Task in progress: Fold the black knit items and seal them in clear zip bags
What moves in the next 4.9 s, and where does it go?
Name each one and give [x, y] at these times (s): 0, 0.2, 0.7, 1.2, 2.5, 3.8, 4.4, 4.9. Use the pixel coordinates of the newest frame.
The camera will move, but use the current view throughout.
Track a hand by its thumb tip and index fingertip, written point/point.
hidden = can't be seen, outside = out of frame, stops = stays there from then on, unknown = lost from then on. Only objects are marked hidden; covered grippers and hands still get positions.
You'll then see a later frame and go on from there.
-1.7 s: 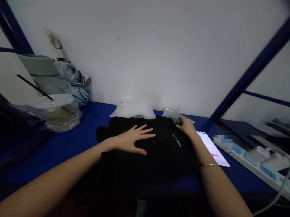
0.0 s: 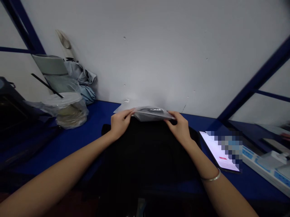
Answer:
frosted clear zip bag: [150, 113] [148, 112] [146, 119] [151, 113] [150, 107] [141, 105] stops
plain black knit garment: [150, 115] [148, 113] [144, 121] [152, 114] [151, 118] [151, 121] [150, 122] [152, 123]
left hand: [134, 113]/[136, 109] [130, 109]/[132, 103] [150, 131]/[153, 131] [130, 111]/[130, 112] [135, 113]/[133, 111] [152, 125]/[146, 109] [144, 116]/[144, 111] [151, 125]/[149, 121]
right hand: [166, 120]/[165, 113] [169, 117]/[165, 116] [155, 131]/[150, 130] [175, 114]/[172, 116] [161, 128]/[155, 131] [158, 123]/[158, 116] [163, 124]/[162, 120] [161, 129]/[166, 107]

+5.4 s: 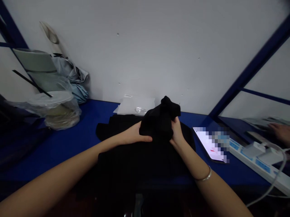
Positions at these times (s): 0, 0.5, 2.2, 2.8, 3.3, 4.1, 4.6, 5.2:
plain black knit garment: [159, 119] [149, 123] [151, 142] [151, 153] [143, 148] [137, 154] [137, 158] [138, 156]
left hand: [152, 136]/[153, 121] [134, 121]/[138, 114] [131, 133]/[131, 138] [140, 137]/[139, 145] [128, 119]/[128, 122] [116, 122]/[115, 124] stops
right hand: [164, 116]/[166, 111] [168, 112]/[169, 115] [207, 123]/[180, 131] [163, 123]/[158, 123] [157, 126]/[157, 121] [165, 122]/[160, 123] stops

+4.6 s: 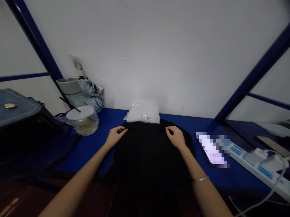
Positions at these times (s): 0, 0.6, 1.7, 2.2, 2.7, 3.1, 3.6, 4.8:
plain black knit garment: [145, 160] [145, 158] [146, 154] [146, 154] [146, 155] [147, 154] [155, 158] [151, 145]
left hand: [128, 129]/[126, 131] [127, 129]/[126, 131] [126, 129]/[126, 131] [127, 128]/[126, 132] [127, 128]/[126, 132] [125, 128]/[125, 129] [140, 197]/[151, 168] [126, 140]/[119, 134]
right hand: [167, 129]/[164, 129] [167, 129]/[164, 129] [167, 128]/[164, 129] [167, 129]/[164, 129] [167, 129]/[164, 129] [168, 134]/[165, 132] [191, 178]/[175, 163] [173, 137]/[177, 139]

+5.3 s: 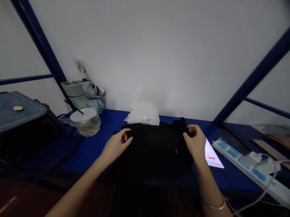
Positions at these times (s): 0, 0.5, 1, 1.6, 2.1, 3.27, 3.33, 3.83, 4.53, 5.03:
frosted clear zip bag: [144, 116] [144, 116] [144, 116] [144, 116] [145, 115] [158, 124] [159, 125] [154, 129] [152, 132] [149, 130]
plain black knit garment: [156, 142] [152, 146] [151, 147] [147, 144] [147, 140] [137, 135] [139, 134] [150, 132] stops
left hand: [133, 138]/[131, 132] [135, 146]/[134, 137] [139, 144]/[140, 138] [149, 142]/[151, 136] [135, 123]/[136, 120] unknown
right hand: [186, 133]/[187, 127] [166, 139]/[164, 135] [163, 140]/[162, 138] [159, 149]/[145, 139] [165, 147]/[152, 137] [146, 142]/[140, 140] [146, 142]/[140, 139] [156, 131]/[152, 126] [152, 131]/[150, 123] [155, 145]/[158, 143]

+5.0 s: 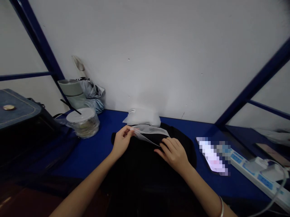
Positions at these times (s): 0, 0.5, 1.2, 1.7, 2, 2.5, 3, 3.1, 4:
frosted clear zip bag: [150, 133] [154, 137] [150, 137] [170, 121] [180, 125] [183, 127] stops
plain black knit garment: [150, 137] [153, 140] [151, 137] [171, 122] [180, 126] [184, 128] stops
black knit garment with white lettering: [155, 161] [155, 161] [155, 161] [155, 161] [155, 161] [156, 158] [157, 161] [157, 162] [159, 151]
left hand: [136, 129]/[134, 132] [141, 140]/[144, 142] [128, 133]/[130, 136] [140, 132]/[142, 130] [142, 205]/[149, 176] [133, 168]/[142, 168] [131, 202]/[142, 164] [123, 202]/[141, 174] [135, 134]/[132, 127]
right hand: [157, 149]/[159, 146] [154, 148]/[151, 141] [177, 139]/[174, 139] [184, 132]/[179, 122] [184, 131]/[182, 125] [179, 179]/[173, 168] [188, 164]/[180, 158] [184, 165]/[177, 160] [186, 151]/[187, 152]

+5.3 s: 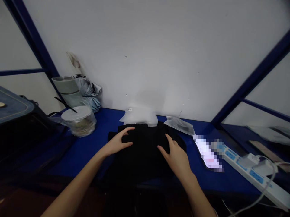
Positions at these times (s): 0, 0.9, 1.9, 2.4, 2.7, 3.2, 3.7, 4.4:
black knit garment with white lettering: [148, 146] [146, 142] [149, 130] [176, 119] [137, 137] [143, 135] [146, 133] [149, 124]
frosted clear zip bag: [140, 116] [140, 116] [140, 114] [147, 118] [147, 118] [147, 119] [148, 122] [152, 119]
left hand: [132, 142]/[135, 129] [141, 137]/[142, 129] [128, 122]/[131, 121] [139, 126]/[144, 123] unknown
right hand: [160, 146]/[165, 135] [159, 147]/[142, 144] [157, 135]/[149, 125] [176, 126]/[184, 119] [145, 144]/[138, 146] [150, 135]/[144, 128] [154, 133]/[148, 124] [155, 133]/[153, 118]

